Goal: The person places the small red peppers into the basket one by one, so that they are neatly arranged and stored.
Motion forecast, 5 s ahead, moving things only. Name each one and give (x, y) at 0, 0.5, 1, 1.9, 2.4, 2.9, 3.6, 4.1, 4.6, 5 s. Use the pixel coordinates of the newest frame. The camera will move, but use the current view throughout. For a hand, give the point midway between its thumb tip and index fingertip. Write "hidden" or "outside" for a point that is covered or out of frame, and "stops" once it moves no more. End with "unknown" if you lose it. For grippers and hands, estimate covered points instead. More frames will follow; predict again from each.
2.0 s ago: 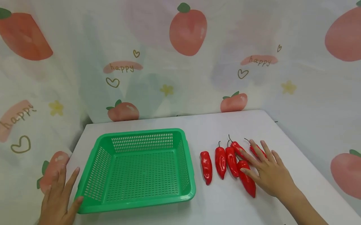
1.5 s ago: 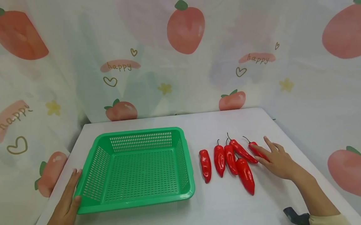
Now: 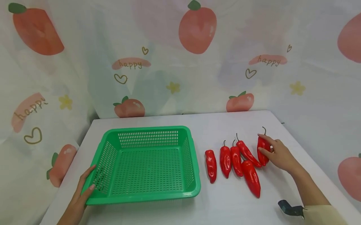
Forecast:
small red pepper: (263, 151) (241, 135) (212, 131) (158, 133) (131, 141) (119, 156) (119, 163) (117, 168) stops
right hand: (263, 144) (244, 128) (216, 122) (160, 124) (133, 134) (122, 149) (122, 156) (124, 158) (125, 158) (126, 154)

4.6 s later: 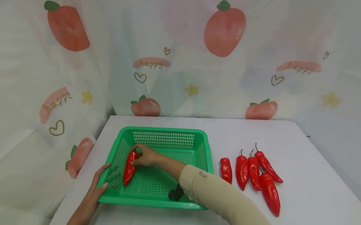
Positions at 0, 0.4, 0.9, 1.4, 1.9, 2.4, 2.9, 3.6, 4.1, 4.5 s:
right hand: (139, 157) (140, 154) (143, 145) (159, 136) (195, 133) (223, 137) (257, 147) (275, 158) (272, 161) (268, 162)

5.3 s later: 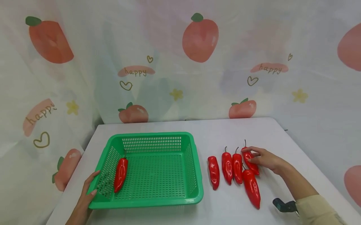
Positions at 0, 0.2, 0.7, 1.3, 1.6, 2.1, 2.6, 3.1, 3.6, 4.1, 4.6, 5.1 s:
small red pepper: (250, 162) (250, 160) (251, 157) (246, 146) (238, 140) (226, 136) (217, 133) (202, 135) (182, 139) (163, 145) (144, 147) (136, 157)
right hand: (251, 156) (251, 154) (253, 150) (248, 138) (241, 132) (231, 127) (221, 124) (204, 127) (183, 131) (163, 137) (145, 141) (138, 151)

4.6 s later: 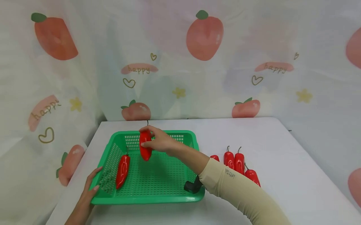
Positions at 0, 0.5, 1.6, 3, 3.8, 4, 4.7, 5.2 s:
small red pepper: (146, 144) (137, 155) (134, 166) stops
small red pepper: (253, 178) (253, 178) (253, 178) (253, 178) (253, 178) (253, 178) (253, 178) (257, 192)
right hand: (147, 138) (140, 149) (138, 161) (147, 146) (203, 135) (220, 138) (255, 166) (255, 178)

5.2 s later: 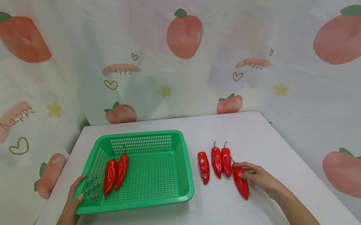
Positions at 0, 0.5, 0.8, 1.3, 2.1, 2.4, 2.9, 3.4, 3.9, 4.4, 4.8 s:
small red pepper: (241, 181) (242, 181) (244, 178) (235, 164) (197, 142) (185, 144) (158, 150) (143, 154) (133, 160) (132, 170) (130, 173)
right hand: (242, 170) (241, 173) (244, 170) (237, 154) (201, 135) (189, 134) (161, 140) (145, 147) (137, 154) (138, 164) (139, 167)

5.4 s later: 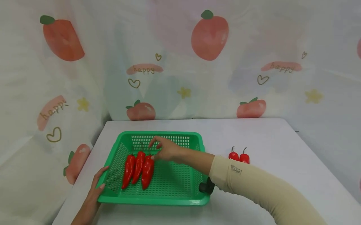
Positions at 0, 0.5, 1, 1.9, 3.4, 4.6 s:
small red pepper: (245, 159) (245, 159) (245, 159) (245, 159) (246, 169) (246, 157)
right hand: (157, 153) (173, 143) (198, 142) (241, 151) (247, 160) (247, 148)

